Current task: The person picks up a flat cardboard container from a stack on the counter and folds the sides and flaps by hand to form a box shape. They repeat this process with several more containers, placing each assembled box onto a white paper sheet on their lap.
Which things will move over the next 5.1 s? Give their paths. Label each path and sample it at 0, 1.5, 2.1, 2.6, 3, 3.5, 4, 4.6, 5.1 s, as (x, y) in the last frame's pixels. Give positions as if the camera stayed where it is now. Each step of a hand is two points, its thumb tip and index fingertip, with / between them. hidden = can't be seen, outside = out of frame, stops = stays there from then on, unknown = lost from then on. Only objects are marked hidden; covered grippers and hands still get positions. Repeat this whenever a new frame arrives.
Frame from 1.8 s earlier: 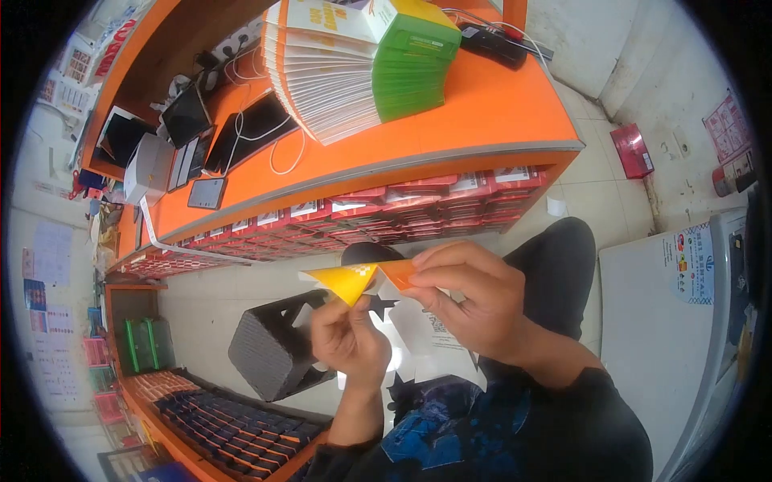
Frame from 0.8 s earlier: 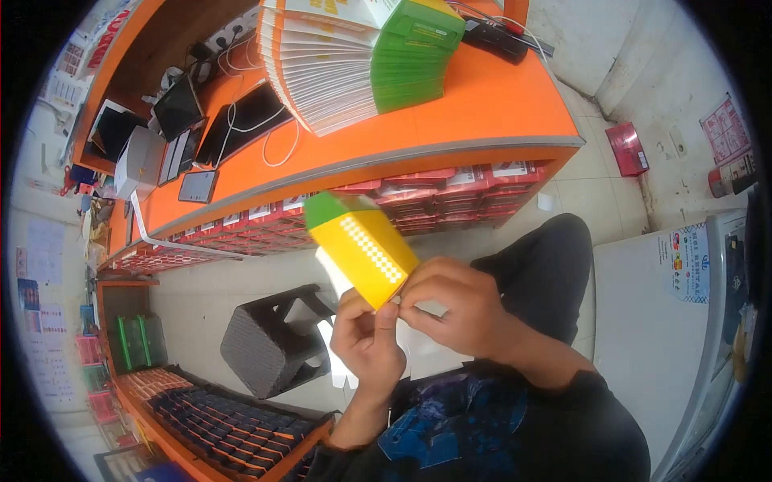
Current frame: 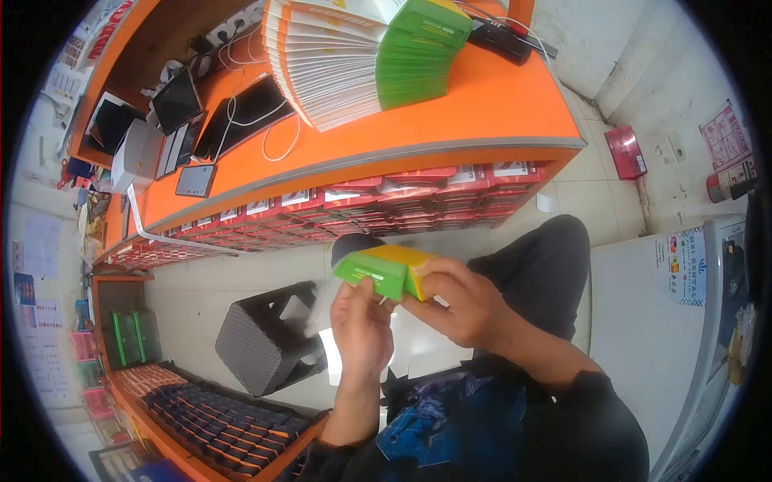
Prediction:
yellow, green and orange printed food box: (380, 269) (373, 259) (364, 284) (362, 283) (344, 286) (345, 316) (337, 303) (342, 297) (352, 301)
left hand: (358, 278)/(376, 260) (386, 290)/(382, 267) (400, 318)/(379, 279) (317, 294)/(350, 259) (349, 282)/(346, 256) (378, 303)/(366, 287) (384, 302)/(378, 294) (394, 302)/(383, 290) (399, 313)/(391, 295)
right hand: (421, 306)/(406, 298) (412, 292)/(407, 277) (415, 306)/(415, 296) (422, 309)/(436, 311) (415, 310)/(406, 304) (408, 296)/(410, 285) (414, 298)/(414, 291) (416, 301)/(420, 294) (413, 305)/(414, 294)

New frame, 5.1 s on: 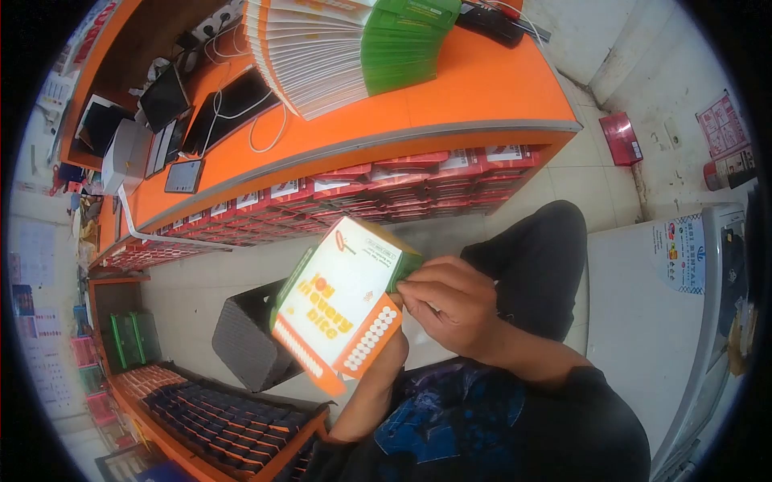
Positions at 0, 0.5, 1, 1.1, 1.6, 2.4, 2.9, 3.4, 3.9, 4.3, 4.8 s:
yellow, green and orange printed food box: (343, 293) (356, 271) (366, 225) (396, 229) (365, 270) (366, 266) (366, 290) (370, 282) (361, 286) (351, 260) (349, 261)
left hand: (392, 304)/(383, 285) (374, 298)/(366, 277) (302, 299)/(315, 280) (321, 302)/(336, 285) (384, 293)/(373, 292) (390, 304)/(383, 289) (379, 303)/(367, 279) (369, 288)/(381, 265) (395, 294)/(397, 279) (397, 287)/(391, 270) (397, 289)/(390, 273)
right hand: (405, 295)/(406, 284) (401, 309)/(406, 233) (411, 298)/(405, 268) (405, 306)/(394, 287) (405, 294)/(406, 280) (397, 302)/(400, 291) (412, 304)/(405, 293) (425, 307)/(420, 294) (426, 290)/(427, 275) (417, 287)/(416, 275) (418, 288)/(416, 276)

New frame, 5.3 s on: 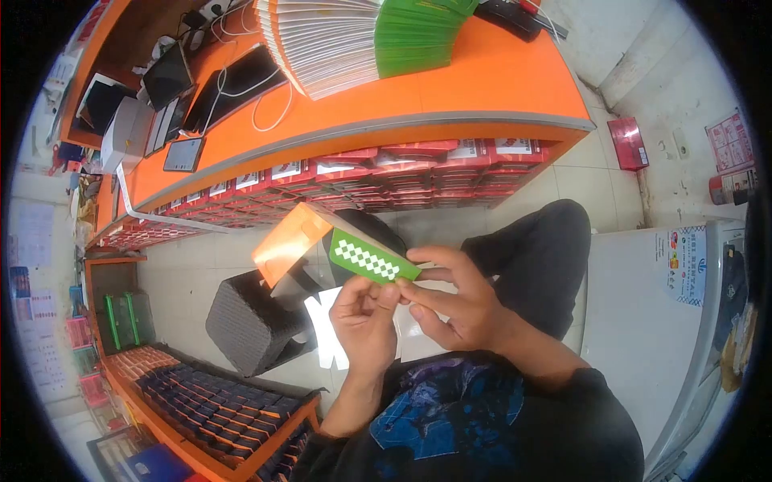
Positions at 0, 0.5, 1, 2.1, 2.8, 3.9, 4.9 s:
yellow, green and orange printed food box: (341, 247) (419, 283) (441, 325) (576, 22) outside outside outside
yellow, green and orange printed food box: (407, 334) (407, 334) (407, 334) (407, 334) (407, 334) (407, 334) (423, 295)
left hand: (388, 289)/(372, 268) (379, 295)/(369, 270) (401, 271)/(416, 279) (370, 255)/(307, 225) (334, 192)/(289, 160) (395, 208)/(385, 155) (412, 336)/(409, 316)
right hand: (415, 301)/(405, 281) (442, 292)/(445, 272) (435, 261)/(453, 280) (551, 44)/(525, 41) outside (424, 44)/(405, 8) (455, 269)/(443, 258)

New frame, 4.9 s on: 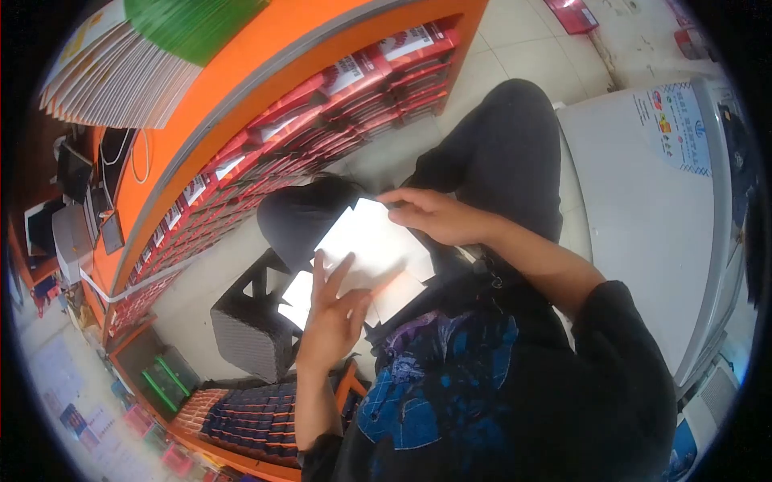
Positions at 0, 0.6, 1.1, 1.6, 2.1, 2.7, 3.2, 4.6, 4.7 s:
yellow, green and orange printed food box: (364, 259) (354, 266) (350, 265) (258, 260) (229, 273) (196, 229) (224, 270) (196, 294) (185, 273)
left hand: (374, 305)/(363, 284) (303, 293)/(320, 292) (304, 295)/(315, 284) (273, 311)/(274, 294) (265, 317)/(245, 276) (312, 271)/(289, 248) (325, 273)/(280, 254) (275, 274)/(265, 246) (264, 274)/(252, 243)
right hand: (390, 216)/(378, 205) (391, 239)/(371, 221) (387, 244)/(367, 223) (364, 306)/(343, 267) (337, 299)/(323, 291) (328, 280)/(313, 259) (307, 232)/(298, 217) (301, 299)/(270, 279) (305, 297)/(266, 275)

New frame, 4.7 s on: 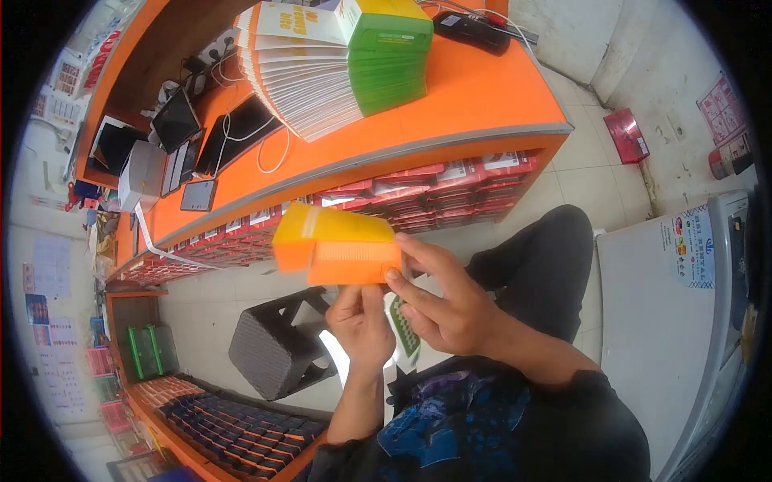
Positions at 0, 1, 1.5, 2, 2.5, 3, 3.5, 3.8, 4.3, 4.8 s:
yellow, green and orange printed food box: (345, 248) (363, 251) (367, 234) (366, 243) (360, 279) (367, 278) (366, 262) (361, 265) (357, 261) (354, 253)
left hand: (378, 282)/(375, 258) (386, 278)/(382, 274) (386, 284)/(379, 275) (401, 293)/(390, 274) (421, 297)/(415, 286) (351, 265)/(364, 252) (377, 270)/(377, 252) (399, 283)/(397, 267) (389, 284)/(380, 263) (388, 294)/(378, 267)
right hand: (404, 307)/(394, 277) (410, 279)/(411, 264) (406, 285)/(407, 268) (404, 289)/(407, 279) (418, 258)/(413, 221) (418, 301)/(415, 291) (414, 293)/(415, 280) (419, 274)/(422, 263) (411, 290)/(409, 278) (409, 294)/(402, 277)

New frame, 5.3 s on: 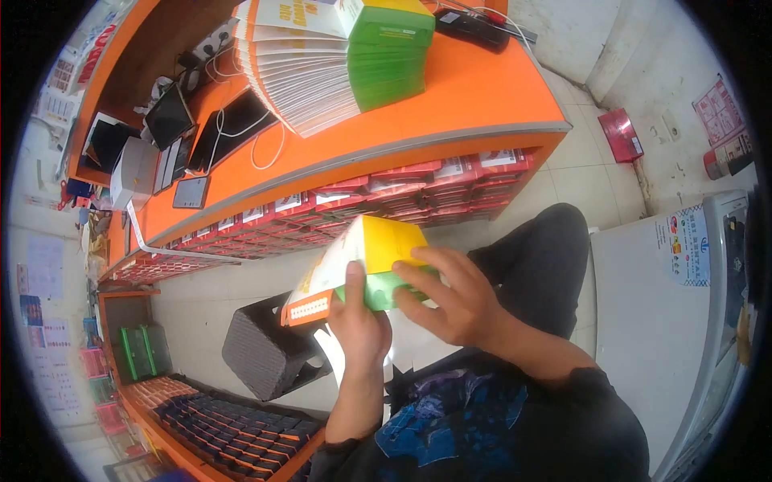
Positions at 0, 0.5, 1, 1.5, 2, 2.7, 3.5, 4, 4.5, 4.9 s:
yellow, green and orange printed food box: (356, 265) (350, 307) (334, 275) (339, 294) (334, 285) (353, 263) (373, 232) (355, 278) (352, 265) (352, 264)
left hand: (344, 266)/(358, 248) (382, 292)/(375, 278) (385, 285)/(376, 276) (393, 289)/(384, 276) (388, 288)/(377, 274) (378, 297)/(358, 276) (332, 305)/(336, 294) (368, 300)/(358, 293) (373, 292)/(369, 288) (377, 293)/(369, 289)
right hand: (411, 300)/(411, 295) (409, 281)/(410, 270) (411, 291)/(408, 281) (412, 290)/(414, 280) (407, 303)/(407, 284) (403, 296)/(420, 254) (403, 305)/(388, 294) (407, 287)/(405, 273) (396, 292)/(397, 278) (396, 294)/(397, 281)

